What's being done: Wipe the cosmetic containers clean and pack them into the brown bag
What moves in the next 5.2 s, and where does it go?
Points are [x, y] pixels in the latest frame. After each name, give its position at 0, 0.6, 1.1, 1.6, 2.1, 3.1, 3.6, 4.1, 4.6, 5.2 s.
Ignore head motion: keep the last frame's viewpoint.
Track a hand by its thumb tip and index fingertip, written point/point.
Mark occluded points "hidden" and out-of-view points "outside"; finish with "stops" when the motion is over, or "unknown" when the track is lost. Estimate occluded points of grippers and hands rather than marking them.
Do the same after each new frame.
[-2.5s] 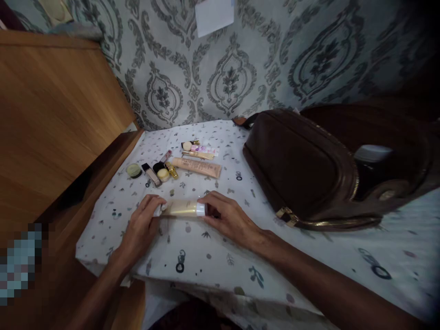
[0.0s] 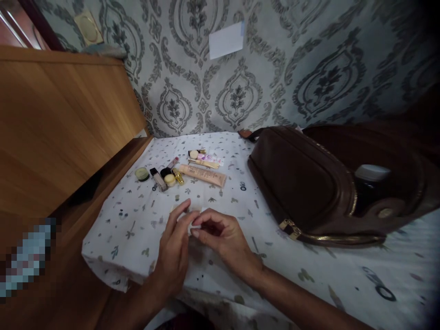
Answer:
cream-gold tube with white cap: [195, 212] [195, 212] [189, 216] [187, 217] [188, 218] [191, 217] [185, 217] [183, 218] [184, 222] [193, 223]
crumpled white wipe: [192, 226] [185, 226] [175, 217] [176, 210] [181, 214] [187, 214] [201, 218] hidden hidden hidden
left hand: [185, 225]/[196, 211] [190, 229]/[186, 214] [178, 220]/[179, 216] [176, 216]/[179, 210] [179, 218]/[183, 214] [183, 215]/[186, 207] [193, 222]/[195, 210] [170, 218]/[170, 209] [172, 224]/[172, 219] [190, 224]/[191, 213]
right hand: [192, 230]/[193, 227] [191, 236]/[189, 232] [208, 224]/[201, 208] [205, 227]/[202, 218] [206, 227]/[199, 218] [201, 224]/[200, 213] [201, 226]/[198, 216] [200, 223]/[198, 209] [205, 229]/[197, 219] [202, 231]/[202, 224]

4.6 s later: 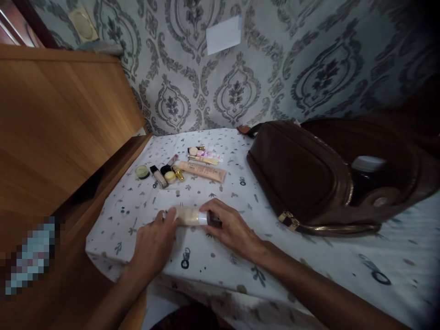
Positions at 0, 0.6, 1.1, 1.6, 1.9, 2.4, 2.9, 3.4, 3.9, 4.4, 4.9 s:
cream-gold tube with white cap: [186, 217] [194, 218] [192, 215] [187, 216] [188, 217] [196, 216] [210, 210] [198, 219] [212, 223] [227, 244] [221, 240]
crumpled white wipe: hidden hidden hidden [162, 210] [173, 212] [191, 215] [204, 214] [188, 200] [188, 195] [198, 205] [201, 219]
left hand: [174, 219]/[174, 215] [192, 219]/[192, 209] [190, 218]/[189, 203] [165, 213]/[164, 204] [172, 218]/[167, 215] [194, 218]/[192, 210] [208, 215]/[210, 205] [194, 199]/[195, 199] [197, 189]/[199, 196] [205, 209]/[207, 210] [207, 221]/[200, 221]
right hand: [206, 223]/[199, 214] [203, 226]/[204, 219] [201, 222]/[199, 211] [201, 223]/[198, 211] [201, 219]/[197, 209] [201, 222]/[202, 206] [206, 218]/[205, 201] [202, 224]/[203, 199] [206, 218]/[198, 204] [207, 235]/[200, 230] [199, 239]/[202, 226]

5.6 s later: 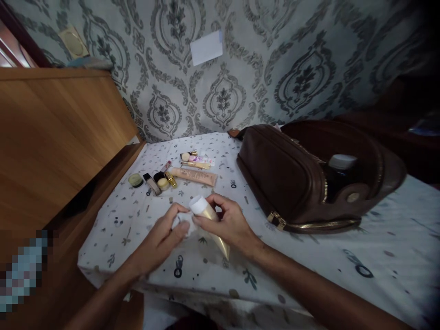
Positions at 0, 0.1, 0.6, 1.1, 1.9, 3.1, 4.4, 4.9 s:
cream-gold tube with white cap: [212, 223] [212, 222] [207, 222] [200, 220] [200, 219] [194, 202] [192, 205] hidden
crumpled white wipe: [184, 222] [185, 225] [195, 231] [176, 201] [176, 209] [160, 211] [168, 207] [283, 204]
left hand: [187, 219]/[188, 216] [190, 226]/[190, 219] [199, 234]/[199, 225] [185, 194]/[185, 201] [180, 211]/[189, 202] [165, 206]/[168, 203] [178, 203]/[177, 195] [286, 204]/[282, 198]
right hand: [193, 219]/[201, 213] [194, 218]/[201, 211] [196, 224]/[199, 215] [186, 234]/[190, 215] [193, 221]/[195, 209] [204, 200]/[208, 194] [210, 223]/[191, 204] unknown

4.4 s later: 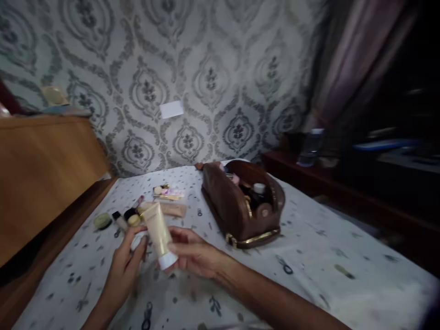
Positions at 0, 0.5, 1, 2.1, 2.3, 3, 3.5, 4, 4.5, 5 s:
cream-gold tube with white cap: [159, 235] [325, 173] [308, 178] [265, 178] [257, 178] [232, 187] stops
crumpled white wipe: [139, 241] [222, 224] [242, 214] [234, 222] [234, 221] [239, 220] [238, 220] [234, 215] [217, 197] [216, 198]
left hand: [148, 235]/[148, 228] [222, 223]/[222, 219] [240, 208]/[243, 210] [229, 216]/[235, 213] [228, 215]/[235, 213] [235, 211]/[239, 211] [228, 211]/[237, 211] [230, 208]/[234, 208] [221, 193]/[221, 197] [220, 194]/[221, 200]
right hand: [171, 247]/[159, 234] [340, 195]/[305, 173] [320, 184]/[305, 177] unknown

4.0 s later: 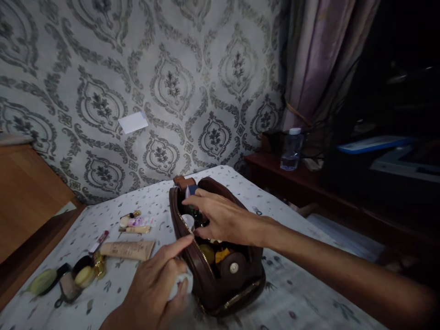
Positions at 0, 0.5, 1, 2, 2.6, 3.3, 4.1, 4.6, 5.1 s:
crumpled white wipe: [181, 285] [167, 247] [166, 248] [166, 263] [159, 279] [154, 290] [18, 290] [42, 267] [47, 284]
left hand: [177, 272]/[185, 269] [172, 240]/[176, 243] [171, 243]/[176, 247] [171, 257]/[175, 261] [163, 269]/[168, 273] [156, 280]/[158, 280] [24, 275]/[26, 272] [48, 260]/[58, 254] [74, 263]/[71, 267]
right hand: [197, 227]/[185, 208] [199, 204]/[191, 207] [198, 205]/[191, 206] [193, 228]/[188, 224] [195, 228]/[186, 216] unknown

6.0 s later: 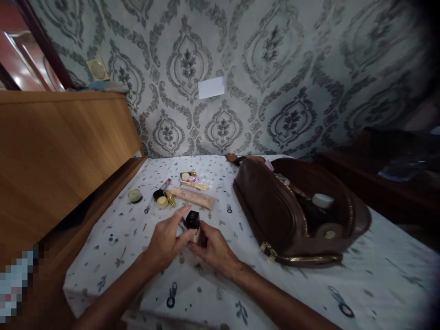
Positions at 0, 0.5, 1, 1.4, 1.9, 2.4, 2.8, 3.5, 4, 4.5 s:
crumpled white wipe: [181, 227] [186, 227] [192, 227] [190, 220] [188, 222] [184, 227] [190, 234] [193, 215] [192, 234] [189, 237]
foundation bottle with black cap: [193, 226] [197, 245] [190, 242] [197, 229] [198, 228] [198, 227] [199, 222] [193, 228] [198, 222] [198, 221]
left hand: [190, 224]/[191, 207] [205, 228]/[204, 232] [197, 214]/[191, 222] [193, 214]/[196, 214] [188, 214]/[193, 215] [188, 223]/[189, 222] [192, 236]/[194, 230] [196, 210]/[199, 212] [191, 230]/[194, 238] [191, 232]/[192, 241]
right hand: [189, 243]/[193, 235] [183, 261]/[186, 242] [183, 265]/[190, 246] [189, 247]/[195, 237] [191, 239]/[194, 216] [193, 232]/[198, 214] [195, 224]/[201, 216] [198, 224]/[198, 210] [203, 217]/[199, 202] [201, 218]/[199, 202]

